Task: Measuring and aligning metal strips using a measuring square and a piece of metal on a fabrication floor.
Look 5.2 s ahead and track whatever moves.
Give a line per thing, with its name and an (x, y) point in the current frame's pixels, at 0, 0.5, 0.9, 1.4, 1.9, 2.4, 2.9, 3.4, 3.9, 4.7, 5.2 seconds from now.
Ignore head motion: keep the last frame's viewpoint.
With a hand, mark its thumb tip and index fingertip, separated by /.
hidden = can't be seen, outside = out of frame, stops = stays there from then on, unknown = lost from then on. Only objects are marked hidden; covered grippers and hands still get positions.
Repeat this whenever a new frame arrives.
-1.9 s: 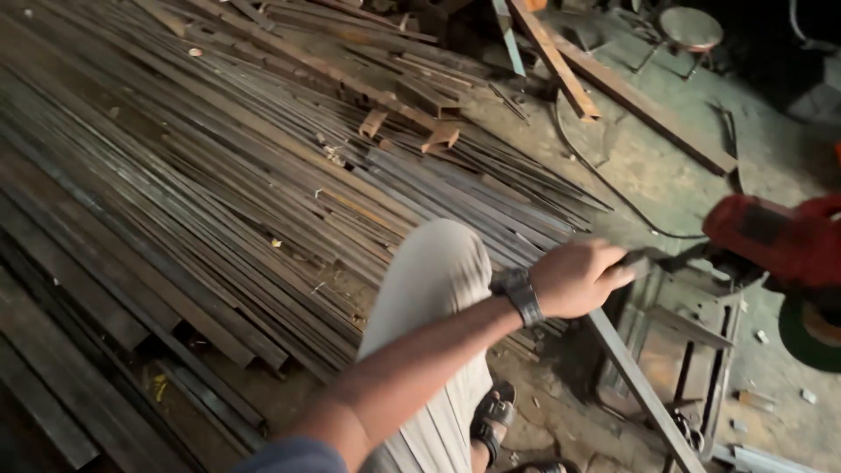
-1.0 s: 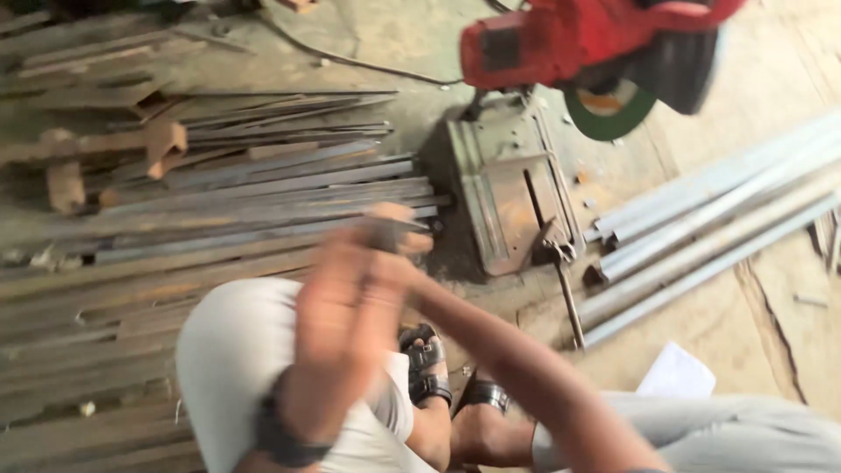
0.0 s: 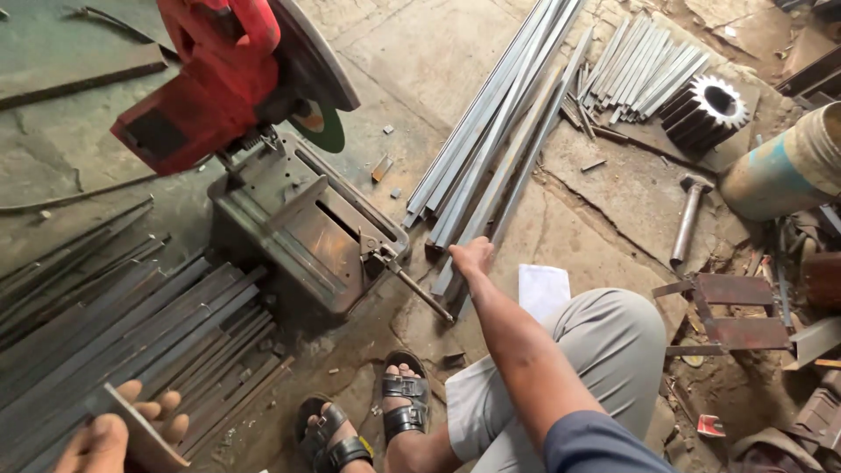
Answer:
small metal measuring square: (138, 428) (217, 427) (275, 364) (321, 330) (323, 333) (329, 335) (329, 339) (331, 337) (331, 339) (320, 310) (298, 354)
grey square metal tube: (505, 181) (496, 214) (459, 237) (460, 228) (456, 237) (456, 241) (459, 240) (463, 241) (467, 241) (458, 248) (436, 258)
left hand: (41, 453)/(77, 424) (187, 412)/(209, 391) (278, 360)/(282, 374) (317, 320)/(317, 309) (318, 328)/(313, 316) (329, 329)/(321, 320) (328, 333)/(321, 321) (330, 334)/(322, 321) (331, 335)/(323, 323) (328, 315)/(323, 304) (313, 367)/(303, 347)
right hand: (454, 247)/(477, 243) (430, 274)/(440, 273) (383, 274)/(391, 278) (377, 287)/(378, 288) (354, 333)/(347, 328) (339, 339)/(338, 331) (336, 338)/(339, 333) (335, 343)/(339, 336) (342, 353)/(348, 348) (468, 249)/(464, 253) (465, 215)/(461, 220)

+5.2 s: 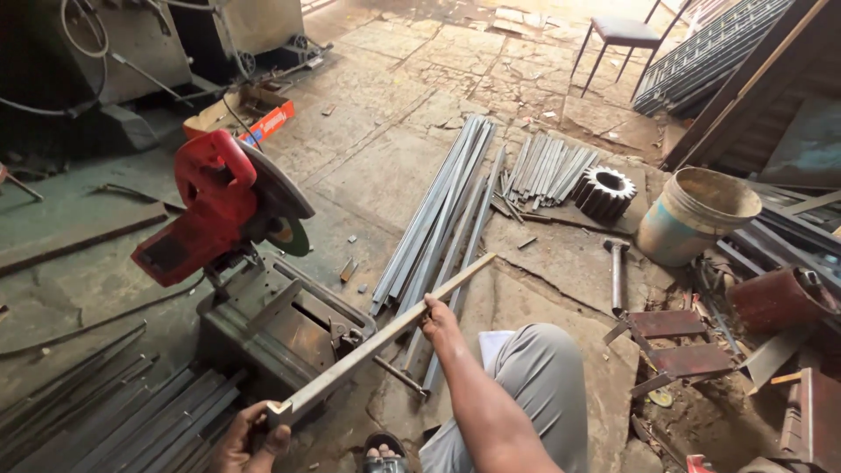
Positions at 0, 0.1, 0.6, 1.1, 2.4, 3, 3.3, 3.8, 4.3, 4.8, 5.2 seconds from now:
small metal measuring square: (273, 415) (265, 414) (200, 433) (201, 451) (276, 415) (279, 417) (278, 417) (280, 417) (267, 415) (131, 465) outside
grey square metal tube: (401, 326) (408, 320) (446, 191) (435, 301) (409, 312) (404, 316) (402, 316) (403, 319) (390, 315) (321, 359) (301, 378)
left hand: (286, 426)/(277, 409) (272, 425)/(263, 407) (175, 429)/(187, 417) (179, 441)/(183, 445) (267, 402)/(270, 404) (269, 406)/(276, 402) (270, 408)/(276, 402) (273, 407)/(278, 402) (263, 400)/(268, 401) (128, 449)/(137, 455) outside
right hand: (429, 290)/(427, 295) (435, 291)/(434, 293) (430, 209)/(438, 204) (422, 311)/(421, 309) (409, 311)/(402, 295) (296, 405)/(293, 401) (282, 407)/(283, 400) (279, 414)/(280, 404) (370, 354)/(372, 351) (423, 317)/(428, 291) (402, 302)/(403, 286)

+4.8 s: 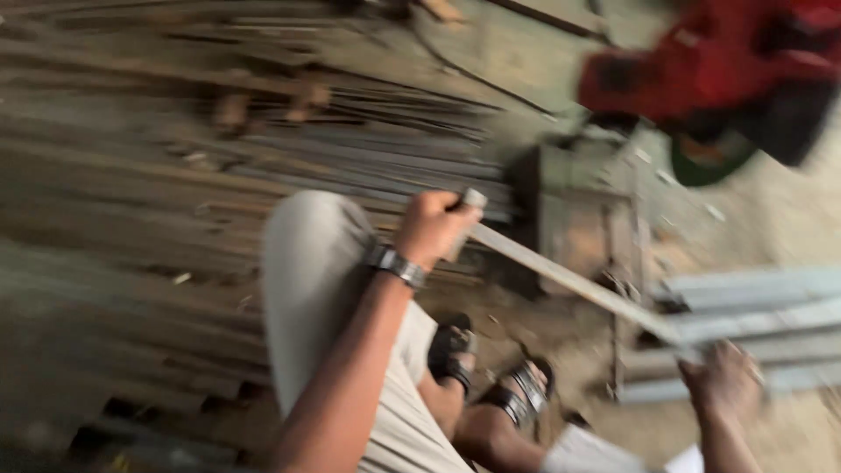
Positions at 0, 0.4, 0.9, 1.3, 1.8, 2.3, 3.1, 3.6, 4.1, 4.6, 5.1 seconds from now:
small metal measuring square: (465, 219) (426, 184) (591, 215) (593, 243) (466, 179) (419, 208) (491, 247) (514, 275) (527, 281) (520, 274) (521, 282)
grey square metal tube: (591, 292) (564, 285) (439, 229) (372, 174) hidden hidden hidden hidden hidden hidden hidden
grey square metal tube: hidden hidden hidden hidden (795, 347) (804, 373) (696, 353) (695, 331) (709, 335) (705, 323) (709, 329)
left hand: (477, 210)/(470, 217) (427, 177)/(411, 187) (587, 237)/(583, 227) (583, 266)/(584, 243) (476, 166)/(484, 147) (432, 205)/(428, 184) (491, 254)/(490, 241) (521, 268)/(521, 256) (531, 276)/(536, 268) (520, 263)/(520, 263) (524, 275)/(525, 270)
right hand: (676, 360)/(715, 353) (674, 326)/(695, 318) (487, 279)/(496, 265) (391, 190)/(406, 160) (661, 377)/(669, 392) (638, 359)/(659, 378) (584, 315)/(582, 326) (570, 286)/(567, 293) (572, 283)/(568, 292) (554, 299)/(559, 288) (541, 281)/(546, 278)

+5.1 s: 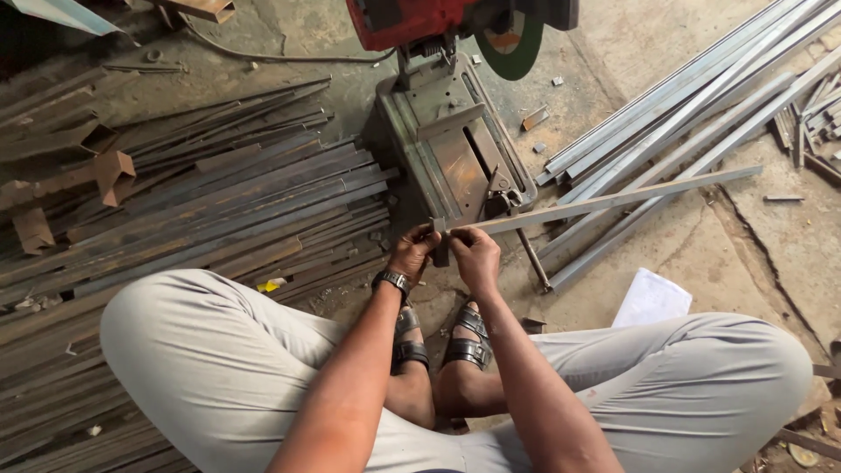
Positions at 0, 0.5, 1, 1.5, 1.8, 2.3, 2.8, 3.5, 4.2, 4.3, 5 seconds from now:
small metal measuring square: (439, 242) (436, 241) (439, 241) (361, 285) (328, 251) (267, 182) (381, 219) (391, 236) (400, 235) stops
grey square metal tube: (603, 201) (603, 203) (605, 216) (541, 247) (673, 176) (555, 173) (569, 218) (573, 218) (579, 223) (581, 224) (571, 232)
left hand: (437, 234)/(436, 229) (434, 233)/(436, 226) (437, 232)/(435, 225) (362, 284)/(362, 267) (334, 249)/(319, 254) (245, 168)/(274, 166) (378, 205)/(382, 209) (383, 223)/(392, 223) (398, 222)/(402, 223) stops
right hand: (451, 236)/(455, 230) (445, 258)/(448, 250) (559, 238)/(562, 230) (588, 203)/(582, 206) (708, 137)/(694, 145) (576, 212)/(601, 205) (561, 227)/(562, 215) (549, 225)/(547, 215) (511, 205)/(510, 195) (483, 214)/(473, 203) (414, 236)/(415, 231)

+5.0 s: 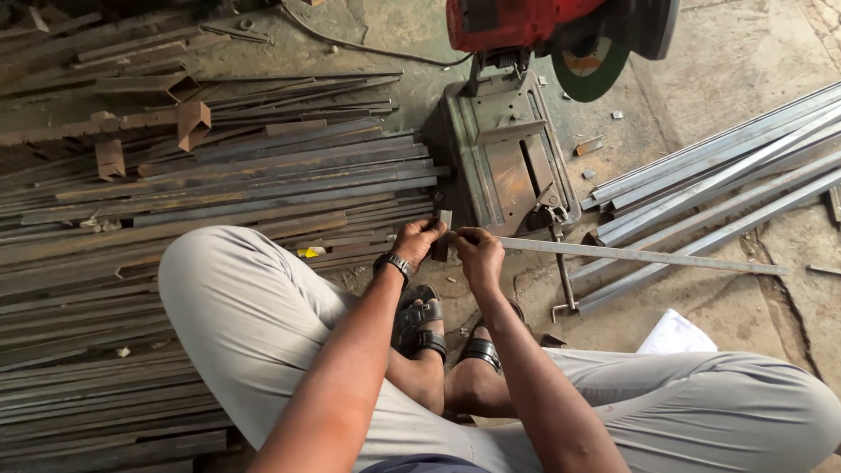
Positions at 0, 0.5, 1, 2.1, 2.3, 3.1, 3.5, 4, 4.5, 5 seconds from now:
small metal measuring square: (443, 235) (443, 235) (438, 231) (366, 138) (446, 154) (465, 167) (409, 151) (389, 196) (412, 203) (463, 226)
grey square metal tube: (618, 254) (619, 255) (605, 244) (493, 215) (447, 229) (353, 178) (293, 146) stops
grey square metal tube: hidden hidden hidden hidden hidden hidden (701, 204) (719, 214) (681, 237) (646, 227)
left hand: (444, 224)/(446, 225) (445, 225)/(447, 227) (438, 223)/(434, 229) (356, 136)/(353, 140) (445, 168)/(438, 171) (443, 207)/(445, 180) (409, 142)/(413, 130) (392, 190)/(389, 174) (413, 200)/(413, 185) (467, 214)/(458, 225)
right hand: (456, 234)/(457, 230) (453, 237)/(456, 230) (506, 271)/(516, 267) (572, 254)/(579, 244) (508, 260)/(514, 249) (436, 250)/(432, 239) (635, 262)/(632, 262) (584, 255)/(605, 266) (578, 254)/(573, 258) (536, 217)/(536, 226)

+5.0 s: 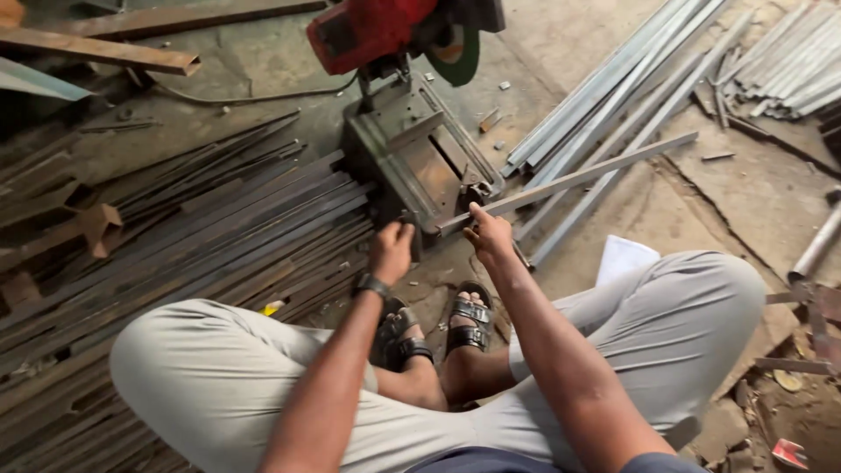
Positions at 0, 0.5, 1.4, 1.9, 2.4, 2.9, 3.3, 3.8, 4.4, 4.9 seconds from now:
small metal measuring square: (411, 236) (416, 242) (411, 241) (412, 242) (405, 242) (389, 242) (359, 279) (335, 248) (306, 252) (379, 251)
grey square metal tube: (568, 181) (556, 186) (551, 182) (553, 183) (543, 186) (528, 200) (521, 207) (710, 70) (567, 197) (534, 212)
left hand: (411, 225)/(407, 237) (413, 233)/(412, 230) (409, 234)/(407, 232) (409, 235)/(406, 231) (401, 236)/(397, 232) (387, 240)/(384, 228) (355, 276)/(349, 268) (319, 234)/(331, 234) (288, 234)/(296, 235) (372, 236)/(384, 237)
right hand: (473, 205)/(477, 213) (452, 220)/(451, 225) (422, 236)/(423, 230) (420, 234)/(422, 229) (443, 255)/(445, 261) (585, 192)/(560, 206) (567, 170)/(558, 178) (749, 14)/(726, 26) (555, 202)/(552, 198) (546, 211)/(543, 210)

